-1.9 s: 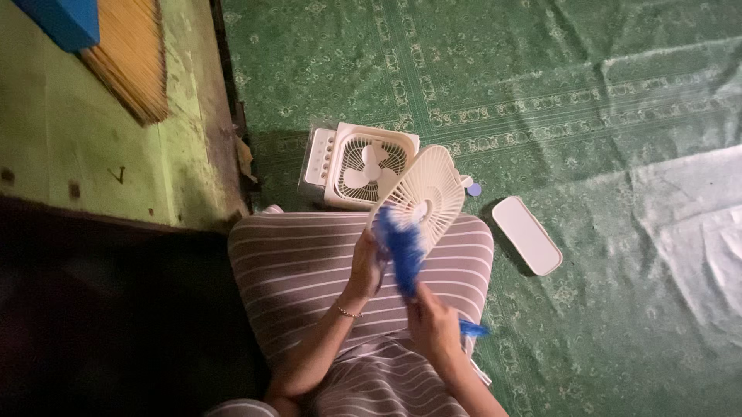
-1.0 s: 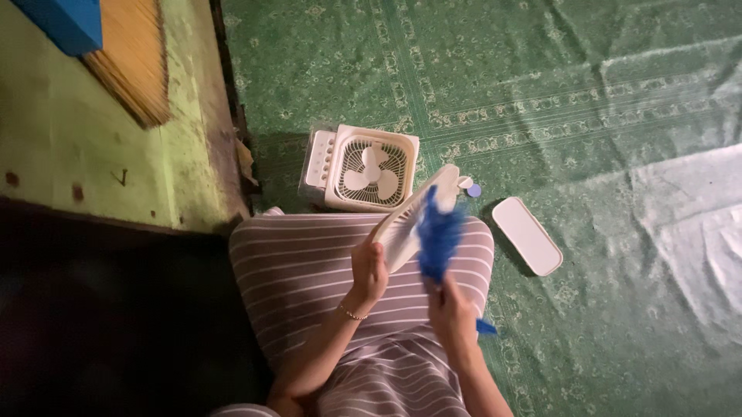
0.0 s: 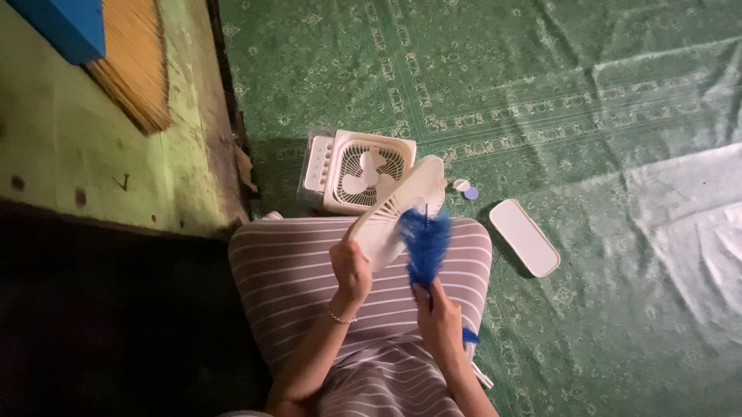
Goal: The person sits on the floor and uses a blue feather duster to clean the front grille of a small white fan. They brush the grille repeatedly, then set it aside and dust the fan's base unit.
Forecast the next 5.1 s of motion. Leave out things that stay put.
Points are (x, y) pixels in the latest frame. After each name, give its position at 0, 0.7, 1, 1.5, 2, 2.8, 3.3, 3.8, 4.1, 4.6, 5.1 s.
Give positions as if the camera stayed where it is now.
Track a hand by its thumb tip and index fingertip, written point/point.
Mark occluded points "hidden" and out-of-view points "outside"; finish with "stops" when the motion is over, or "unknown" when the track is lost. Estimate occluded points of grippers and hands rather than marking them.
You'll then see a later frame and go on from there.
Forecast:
white fan front grille: (398, 212) (402, 219) (410, 226) (428, 236) (407, 239) (406, 246) (406, 243) (404, 244) (397, 237) (400, 229) (405, 220)
blue feather duster: (425, 251) (422, 242) (418, 248) (424, 250) (445, 254) (415, 256) (440, 240) (453, 225) (422, 247) (406, 257) (416, 253)
left hand: (352, 243)/(369, 218) (365, 232)/(377, 237) (363, 236)/(377, 219) (391, 242)/(392, 224) (359, 238)/(376, 222) (357, 230)/(377, 228) (363, 231)/(385, 221) (358, 234)/(377, 224) (342, 227)/(364, 226) (338, 222)/(354, 234) (344, 224)/(366, 229)
right hand: (419, 288)/(421, 278) (413, 280)/(416, 267) (416, 280)/(416, 271) (423, 284)/(425, 276) (453, 288)/(453, 278) (429, 292)/(431, 290) (442, 275)/(443, 269) (450, 266)/(454, 251) (433, 284)/(436, 272) (419, 296)/(423, 290) (419, 291)/(422, 277)

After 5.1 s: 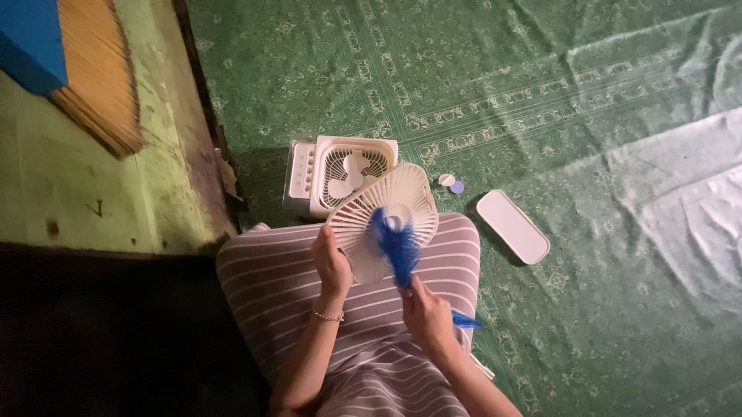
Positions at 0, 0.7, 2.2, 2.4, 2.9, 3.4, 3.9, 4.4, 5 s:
white fan front grille: (385, 220) (386, 234) (399, 239) (394, 245) (379, 231) (373, 226) (365, 220) stops
blue feather duster: (400, 253) (437, 224) (401, 257) (453, 220) (429, 222) (420, 229) (428, 219) stops
left hand: (324, 230)/(347, 232) (334, 238)/(350, 232) (355, 240)/(352, 225) (342, 243)/(358, 237) (322, 242)/(339, 235) (312, 242)/(334, 231) (308, 246)/(327, 232) (296, 248)/(317, 227) (293, 248)/(315, 228)
right hand: (406, 289)/(408, 275) (441, 265)/(445, 249) (410, 292)/(414, 279) (448, 259)/(454, 247) (430, 260)/(435, 249) (422, 263)/(428, 248) (428, 258)/(435, 245) stops

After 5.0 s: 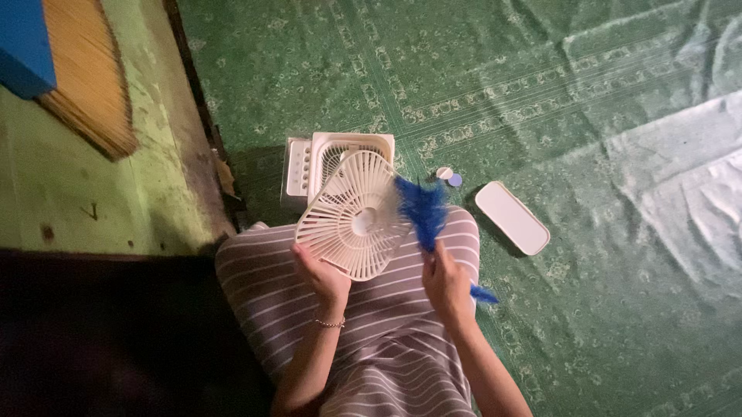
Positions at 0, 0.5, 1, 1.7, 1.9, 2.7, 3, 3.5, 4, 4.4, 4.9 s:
white fan front grille: (356, 217) (363, 218) (368, 220) (358, 210) (349, 212) (381, 206) (377, 207) (381, 207) (384, 215) (375, 208) (391, 219)
blue feather duster: (425, 215) (425, 218) (405, 239) (391, 252) (393, 263) (401, 227) (397, 233) (397, 229) (394, 232) stops
left hand: (290, 246)/(312, 226) (296, 241)/(318, 223) (304, 226)/(329, 215) (292, 219)/(316, 209) (285, 223)/(312, 213) (324, 231)/(344, 220) (332, 241)/(346, 228) (333, 235)/(352, 227) (336, 235)/(354, 227) (316, 234)/(334, 221) (342, 238)/(345, 224)
right hand: (427, 257)/(432, 243) (433, 254)/(435, 242) (425, 264)/(422, 250) (415, 280)/(411, 267) (417, 287)/(412, 272) (416, 275)/(418, 260) (412, 266)/(410, 259) (408, 264)/(407, 250) (407, 267)/(410, 253) (406, 276)/(408, 264) (405, 275)/(407, 260)

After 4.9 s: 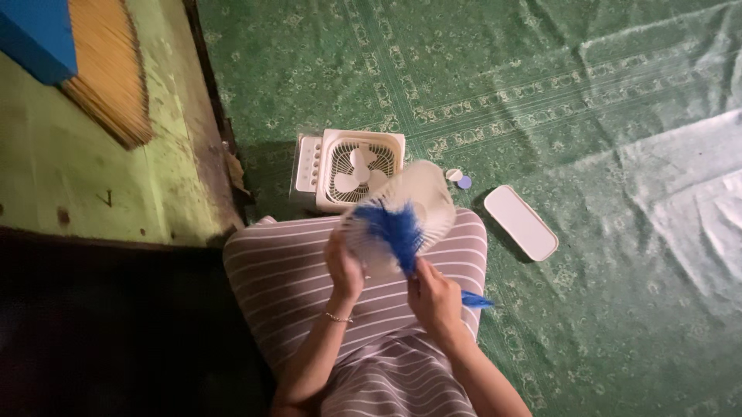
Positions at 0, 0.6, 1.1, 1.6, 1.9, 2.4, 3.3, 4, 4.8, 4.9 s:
white fan front grille: (399, 218) (376, 210) (381, 219) (384, 214) (395, 231) (402, 233) (383, 209) (387, 208) (375, 203) (378, 205)
blue feather duster: (401, 236) (414, 226) (414, 227) (416, 238) (418, 236) (412, 244) (407, 238) (376, 268) (408, 243) (385, 273)
left hand: (350, 234)/(353, 221) (322, 235)/(339, 220) (330, 240)/(347, 226) (341, 235)/(344, 222) (346, 237)/(367, 231) (357, 240)/(369, 227) (330, 236)/(348, 223) (344, 244)/(353, 235) (323, 246)/(334, 225) (316, 247)/(329, 222)
right hand: (411, 274)/(413, 259) (420, 264)/(424, 244) (420, 264)/(423, 248) (422, 278)/(426, 260) (422, 273)/(427, 258) (416, 281)/(420, 262) (412, 276)/(416, 257) (395, 300)/(393, 291) (420, 277)/(420, 272) (409, 301)/(401, 290)

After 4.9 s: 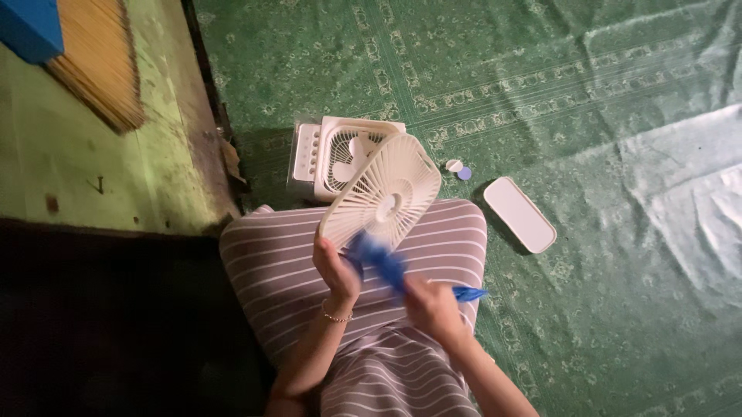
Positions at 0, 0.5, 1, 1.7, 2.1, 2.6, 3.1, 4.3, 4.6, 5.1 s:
white fan front grille: (381, 198) (381, 199) (380, 198) (372, 197) (359, 187) (349, 158) (384, 184) (388, 195) (376, 196) (375, 193)
blue feather duster: (387, 266) (404, 251) (408, 248) (382, 271) (429, 198) (395, 202) (370, 247) (378, 246) (389, 234) (381, 238)
left hand: (318, 240)/(331, 214) (306, 240)/(329, 212) (300, 226)/(322, 202) (289, 218)/(315, 200) (284, 219)/(302, 198) (306, 205)/(318, 181) (328, 219)/(340, 204) (339, 233)/(349, 218) (356, 239)/(329, 222) (324, 225)/(336, 216)
right hand: (411, 294)/(403, 284) (423, 283)/(417, 271) (425, 280)/(422, 273) (413, 296)/(406, 280) (452, 232)/(452, 218) (421, 222)/(419, 213) (394, 276)/(392, 261) (390, 290)/(390, 280) (402, 268)/(408, 261) (394, 279)/(402, 260)

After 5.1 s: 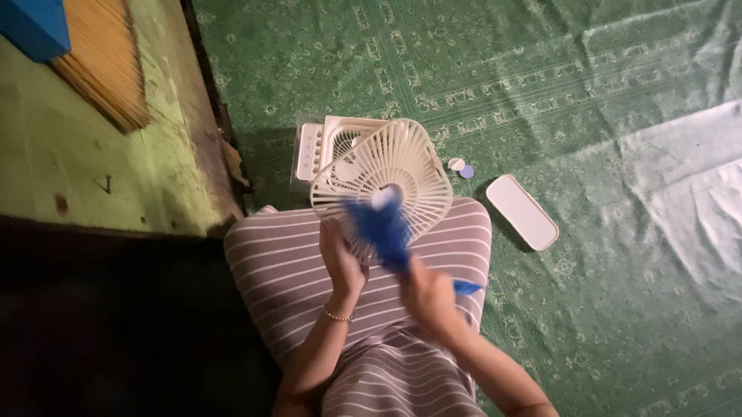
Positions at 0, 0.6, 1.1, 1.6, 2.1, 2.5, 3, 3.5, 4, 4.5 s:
white fan front grille: (383, 189) (376, 192) (381, 191) (351, 184) (350, 180) (358, 185) (356, 189) (356, 189) (355, 189) (364, 188)
blue feather duster: (388, 234) (410, 208) (379, 236) (366, 261) (370, 260) (417, 217) (435, 205) (435, 210) (445, 199) (444, 196)
left hand: (332, 221)/(344, 212) (325, 226)/(340, 219) (349, 229)/(344, 215) (296, 221)/(315, 214) (296, 222)/(314, 206) (300, 224)/(317, 208) (301, 225)/(318, 208) (303, 227)/(317, 210) (305, 230)/(316, 213) (317, 227)/(326, 210)
right hand: (402, 275)/(410, 255) (411, 250)/(422, 238) (392, 272)/(395, 264) (399, 286)/(396, 278) (401, 293)/(400, 281) (431, 263)/(431, 254) (435, 250)/(436, 237) (433, 251)/(439, 234) (443, 239)/(454, 222) (443, 240)/(445, 226)

